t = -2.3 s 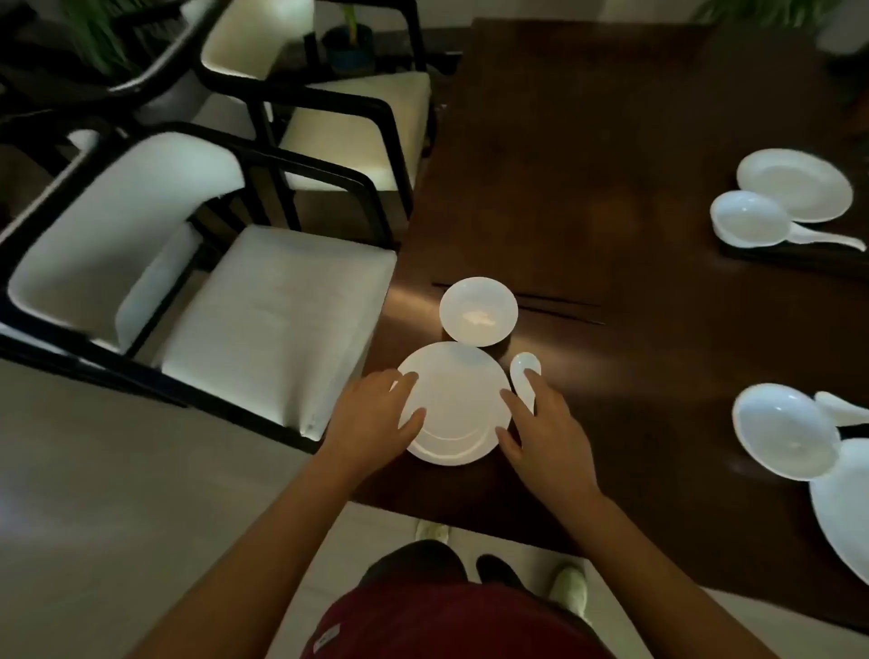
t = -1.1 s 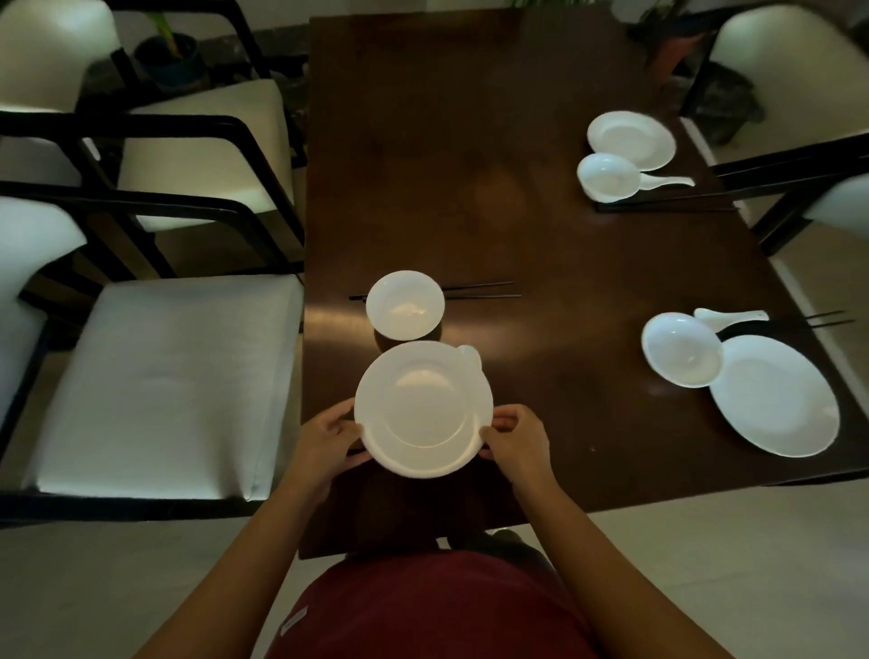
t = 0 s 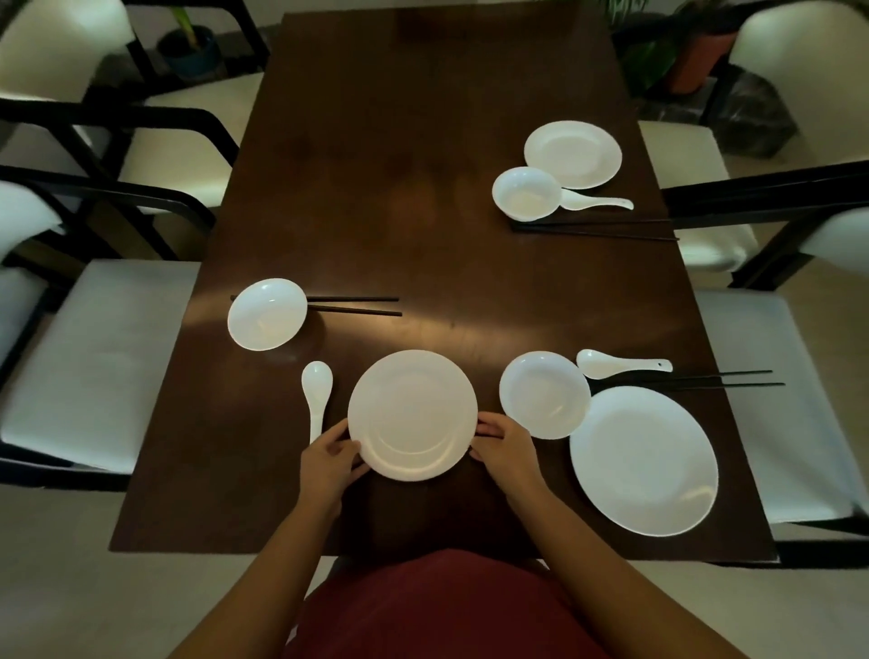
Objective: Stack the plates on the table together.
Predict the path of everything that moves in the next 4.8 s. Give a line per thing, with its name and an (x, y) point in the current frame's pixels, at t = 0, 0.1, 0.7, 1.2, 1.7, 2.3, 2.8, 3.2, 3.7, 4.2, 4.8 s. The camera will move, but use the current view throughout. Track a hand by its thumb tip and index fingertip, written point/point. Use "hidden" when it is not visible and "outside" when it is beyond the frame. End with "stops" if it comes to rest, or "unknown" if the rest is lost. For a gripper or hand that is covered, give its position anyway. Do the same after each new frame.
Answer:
white plate: (644, 461) (644, 461) (644, 461) (633, 457) (687, 442) (449, 386) (432, 403) (430, 406) (446, 362) (472, 308) (480, 285)
left hand: (358, 444)/(353, 421) (367, 442)/(357, 420) (444, 477)/(454, 425) (441, 468)/(460, 426) (451, 471)/(461, 418) (417, 491)/(430, 423) (406, 494)/(433, 453) (368, 441)/(354, 414) (394, 388)/(400, 386) (437, 325)/(420, 298) (474, 338)/(483, 314)
right hand: (468, 440)/(472, 418) (481, 456)/(481, 432) (670, 495)/(690, 449) (687, 481)/(704, 444) (770, 455)/(767, 427) (506, 369)/(496, 345) (474, 357)/(459, 348) (469, 358)/(460, 344) (484, 317)/(474, 310) (514, 274)/(514, 265) (606, 183)/(608, 162)

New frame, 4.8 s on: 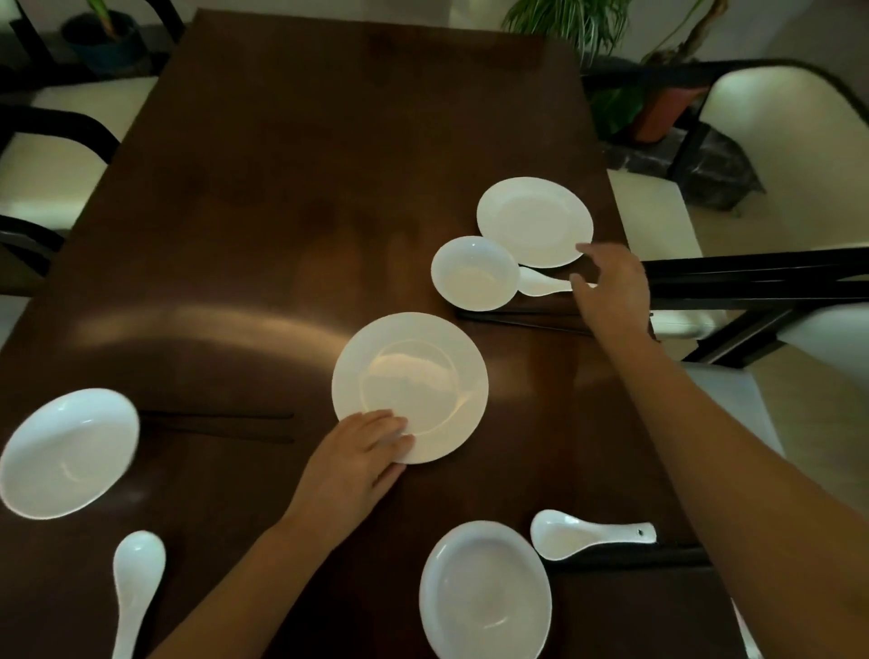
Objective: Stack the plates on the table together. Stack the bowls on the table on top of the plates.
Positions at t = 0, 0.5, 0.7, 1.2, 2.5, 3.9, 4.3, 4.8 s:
white plate: (535, 221) (531, 222) (536, 210) (461, 276) (414, 383) outside outside outside
left hand: (392, 481)/(406, 448) (407, 452)/(407, 443) (408, 455)/(407, 441) (312, 319)/(354, 339) (346, 395)/(335, 385) outside outside outside/(164, 647)
right hand: (575, 274)/(579, 245) (563, 268)/(543, 242) (578, 247)/(561, 226) (521, 314)/(508, 290) (477, 379)/(485, 360) outside outside outside

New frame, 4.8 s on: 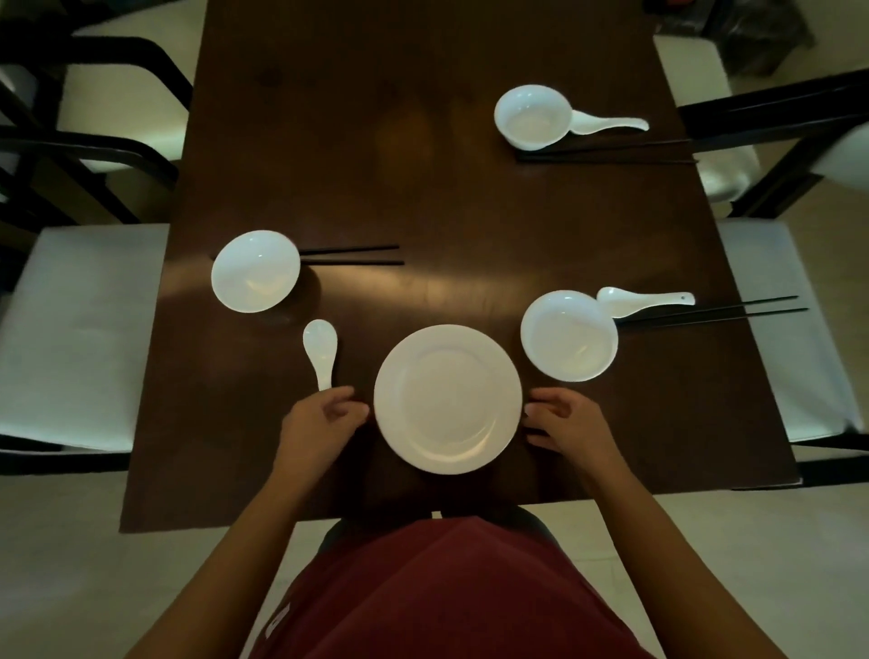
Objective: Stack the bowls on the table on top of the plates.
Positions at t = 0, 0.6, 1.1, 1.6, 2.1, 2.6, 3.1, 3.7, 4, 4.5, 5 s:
small white bowl: (569, 336) (564, 339) (515, 320) (437, 387) (444, 396) stops
small white bowl: (255, 270) (255, 270) (255, 270) (255, 270) (255, 270) (255, 270) (252, 276) (377, 303) (429, 358) (441, 383) (448, 397)
left hand: (364, 400)/(355, 378) (532, 332)/(538, 303) (479, 320)/(471, 286) (393, 397)/(387, 373) (320, 359)/(303, 328) (193, 286)/(181, 267) (210, 294)/(223, 298) (333, 309)/(338, 298) (388, 351)/(396, 341) (398, 373)/(401, 349) (411, 296)/(414, 257)
right hand: (533, 407)/(533, 394) (598, 358)/(606, 330) (561, 322)/(555, 304) (483, 373)/(471, 358) (424, 312)/(417, 285) (272, 239)/(276, 223) (296, 258)/(288, 246) (438, 305)/(420, 279) (480, 364)/(483, 343) (486, 386)/(495, 362) (531, 319)/(541, 289)

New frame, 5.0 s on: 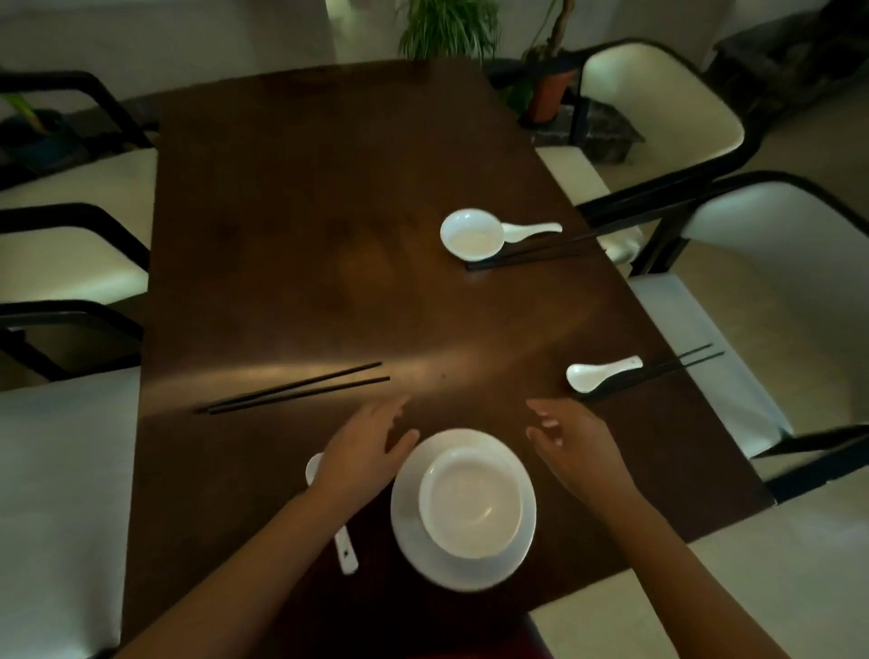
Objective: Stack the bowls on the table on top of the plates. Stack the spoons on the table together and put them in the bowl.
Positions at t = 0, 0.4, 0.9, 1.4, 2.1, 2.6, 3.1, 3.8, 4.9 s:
small white bowl: (472, 234) (472, 234) (471, 243) (469, 240) (463, 456) (471, 505) (462, 510) stops
white ceramic spoon: (333, 511) (333, 511) (333, 511) (333, 511) (333, 511) (333, 511) (333, 511) (326, 510) (536, 392)
left hand: (418, 420)/(412, 382) (444, 264)/(443, 231) (449, 237)/(434, 230) (440, 249)/(434, 240) (415, 475)/(416, 443) (423, 529)/(421, 496) (363, 520)/(354, 513) (342, 547)/(333, 547) (531, 425)/(538, 409)
right hand: (528, 420)/(528, 390) (532, 250)/(525, 228) (501, 237)/(501, 232) (502, 237)/(496, 227) (505, 447)/(500, 427) (516, 497)/(508, 471) (484, 463)/(479, 446) (330, 471)/(297, 459) (630, 342)/(617, 336)

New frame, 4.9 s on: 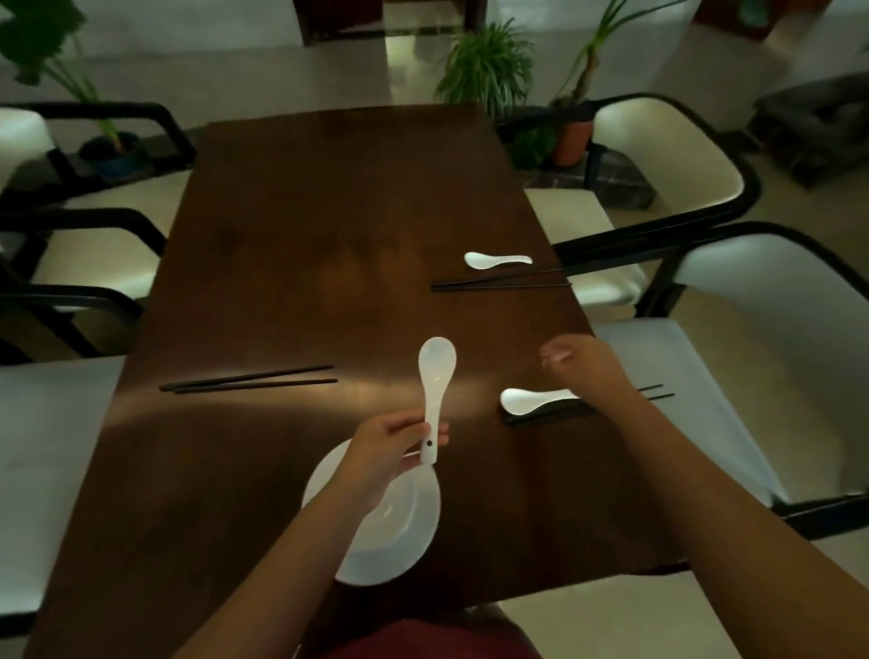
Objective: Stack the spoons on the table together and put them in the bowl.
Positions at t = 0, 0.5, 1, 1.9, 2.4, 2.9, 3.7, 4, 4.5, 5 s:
white ceramic spoon: (434, 394) (465, 367) (458, 375) (475, 356) (452, 343) (438, 331) (425, 335) (394, 363) (360, 419) (340, 498)
white ceramic spoon: (536, 399) (536, 399) (519, 397) (477, 347) (455, 335) (440, 324) (429, 330) (396, 359) (358, 418) (339, 497)
white ceramic spoon: (494, 261) (494, 261) (494, 261) (494, 261) (494, 261) (487, 259) (435, 330) (397, 360) (362, 414) (345, 490)
left hand: (426, 424)/(437, 410) (468, 397)/(474, 382) (461, 400)/(466, 388) (473, 371)/(481, 361) (454, 365)/(457, 356) (442, 350)/(443, 342) (435, 355)/(436, 343) (403, 385)/(402, 369) (331, 445)/(344, 437) (269, 498)/(288, 485)
right hand: (549, 361)/(541, 354) (524, 386)/(510, 380) (512, 387)/(509, 391) (477, 333)/(483, 329) (507, 267)/(506, 263) (506, 253)/(500, 255) (435, 331)/(438, 332) (397, 363)/(399, 367) (389, 379)/(383, 370) (386, 485)/(381, 479)

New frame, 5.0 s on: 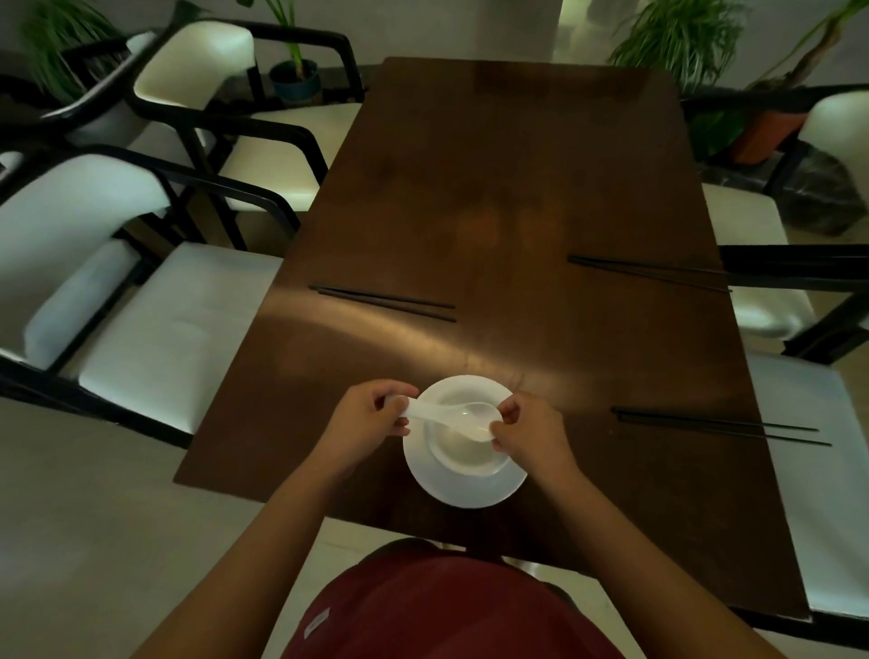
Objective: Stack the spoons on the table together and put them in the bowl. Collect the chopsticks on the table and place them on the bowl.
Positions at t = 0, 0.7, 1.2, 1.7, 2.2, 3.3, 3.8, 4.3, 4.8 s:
white ceramic spoon: (455, 417) (456, 426) (462, 443) stops
pair of black chopsticks: (384, 300) (384, 300) (384, 300) (390, 307) (401, 315) (620, 321) (617, 355) (631, 381) (616, 352)
pair of black chopsticks: (720, 425) (720, 425) (720, 425) (720, 425) (720, 425) (720, 425) (701, 431) (669, 372) (643, 340)
left hand: (400, 397)/(415, 393) (404, 409)/(408, 408) (358, 312)/(356, 294) (377, 306)/(383, 297) (393, 309)/(398, 309) (618, 329)/(631, 327) (621, 350)/(628, 356) (636, 379)/(638, 386) (621, 359)/(631, 358)
right hand: (496, 424)/(493, 418) (496, 416)/(492, 416) (456, 319)/(458, 297) (439, 307)/(438, 303) (449, 309)/(448, 309) (664, 347)/(664, 329) (684, 440)/(677, 423) (660, 369)/(647, 370) (685, 310)/(668, 319)

